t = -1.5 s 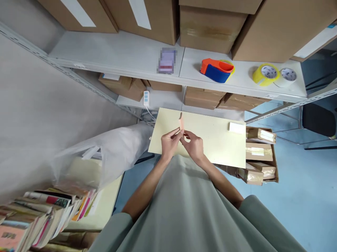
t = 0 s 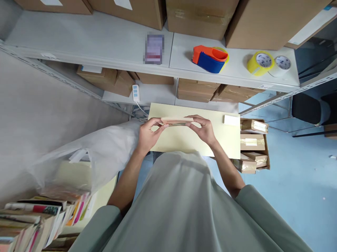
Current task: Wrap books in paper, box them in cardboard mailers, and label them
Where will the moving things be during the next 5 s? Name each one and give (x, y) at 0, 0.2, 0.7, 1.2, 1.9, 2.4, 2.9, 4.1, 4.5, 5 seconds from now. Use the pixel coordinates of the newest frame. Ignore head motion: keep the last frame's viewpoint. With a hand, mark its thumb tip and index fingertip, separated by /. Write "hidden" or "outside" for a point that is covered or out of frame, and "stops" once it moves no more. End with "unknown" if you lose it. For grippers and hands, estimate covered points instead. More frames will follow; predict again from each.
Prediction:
small pink book: (177, 121) (177, 119) (178, 122) (177, 122) (183, 121) (178, 120) (165, 126) (160, 116) stops
left hand: (169, 124)/(164, 123) (170, 124)/(163, 124) (172, 124)/(167, 125) (171, 121)/(167, 125) (182, 131)/(185, 127) (173, 123)/(171, 119) (169, 121)/(167, 120) (146, 126)/(146, 119) (109, 155)/(114, 149) (88, 171)/(88, 167)
right hand: (185, 123)/(184, 124) (187, 121)/(186, 116) (186, 122)/(190, 125) (188, 120)/(191, 129) (183, 124)/(183, 120) (187, 123)/(186, 122) (173, 134)/(169, 135) (163, 119)/(167, 119) (133, 140)/(140, 138) (47, 184)/(63, 179)

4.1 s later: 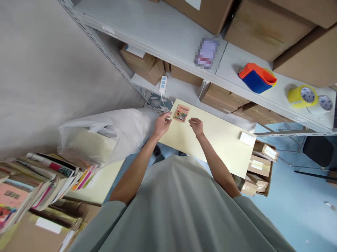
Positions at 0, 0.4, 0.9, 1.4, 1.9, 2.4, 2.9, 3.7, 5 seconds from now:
white wrapping sheet: hidden hidden hidden hidden hidden hidden hidden (90, 144) (171, 124)
left hand: (170, 121)/(172, 114) (137, 138)/(141, 134) (106, 145)/(106, 141) (130, 135)/(126, 129) (126, 140)/(129, 138) (123, 140)/(126, 136) (124, 127)/(121, 126) (78, 150)/(83, 145) (152, 133)/(145, 126)
right hand: (187, 119)/(189, 119) (159, 131)/(163, 130) (83, 149)/(93, 148) (90, 148)/(93, 144) (97, 146)/(98, 142) (96, 149)/(96, 145) (98, 150)/(98, 147) (96, 154)/(89, 145) (194, 123)/(194, 125)

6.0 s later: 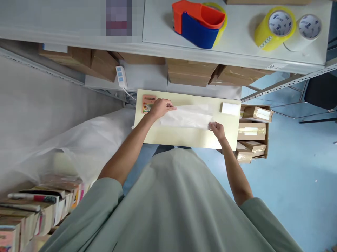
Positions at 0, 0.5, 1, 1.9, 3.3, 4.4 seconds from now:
white wrapping sheet: (185, 116) (192, 117) (186, 120) (184, 122) stops
left hand: (179, 109)/(172, 109) (171, 118)/(171, 119) (170, 115)/(167, 114) (183, 129)/(175, 118) (169, 129)/(164, 119) (146, 105)/(145, 107)
right hand: (209, 121)/(210, 127) (219, 118)/(219, 125) (217, 122)/(218, 129) (182, 125)/(185, 117) (198, 125)/(207, 117) (152, 112)/(157, 107)

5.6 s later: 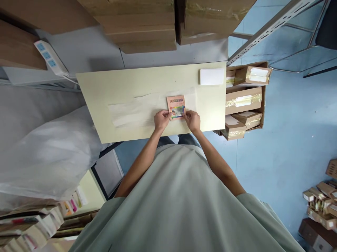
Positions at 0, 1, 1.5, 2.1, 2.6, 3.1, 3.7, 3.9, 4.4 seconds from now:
small pink book: (176, 107) (173, 108) (172, 107) (174, 105) (171, 104) (166, 110) (162, 110) stops
white wrapping sheet: (150, 109) (145, 110) (144, 109) (145, 109) (140, 109) (136, 110) (140, 112) (141, 112) (145, 110)
left hand: (171, 113)/(170, 114) (169, 113)/(168, 113) (173, 113)/(171, 113) (184, 113)/(176, 110) (177, 114)/(175, 112) (167, 123)/(165, 124) (157, 122)/(151, 120) (154, 116)/(151, 108) (157, 116)/(155, 108)
right hand: (182, 112)/(184, 115) (177, 115)/(177, 116) (179, 111)/(179, 110) (179, 96)/(181, 98) (178, 104)/(171, 101) (164, 102)/(163, 96) (156, 96)/(157, 95) (159, 96)/(159, 89) (167, 109)/(170, 107)

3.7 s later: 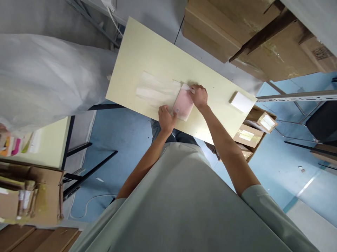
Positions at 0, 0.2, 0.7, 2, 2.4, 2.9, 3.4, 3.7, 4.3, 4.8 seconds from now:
small pink book: (183, 104) (184, 103) (186, 104) (167, 93) (177, 99) (174, 95) (169, 93) (168, 98) (155, 80) (137, 59)
white wrapping sheet: (166, 94) (168, 94) (172, 96) (162, 92) (173, 97) (174, 94) (170, 92) (168, 97) (155, 81) (138, 59)
left hand: (174, 112)/(170, 107) (175, 105)/(177, 96) (177, 107)/(180, 99) (154, 100)/(161, 93) (166, 105)/(173, 96) (164, 105)/(169, 97) (152, 104)/(159, 97) (159, 106)/(162, 99) (142, 89)/(149, 81) (124, 68)/(133, 61)
right hand: (188, 90)/(188, 89) (192, 92)/(195, 86) (192, 106)/(193, 106) (172, 102)/(172, 101) (183, 103)/(185, 104) (177, 102)/(178, 100) (160, 100)/(162, 98) (176, 105)/(178, 101) (162, 93)/(164, 88) (147, 75)/(149, 71)

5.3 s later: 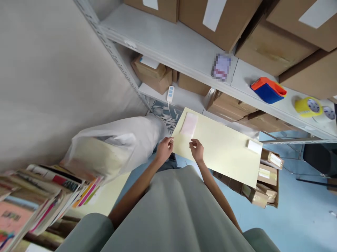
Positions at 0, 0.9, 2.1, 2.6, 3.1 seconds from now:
left hand: (171, 143)/(175, 139) outside/(110, 240) outside outside outside
right hand: (191, 142)/(190, 141) (143, 229)/(144, 220) outside outside outside

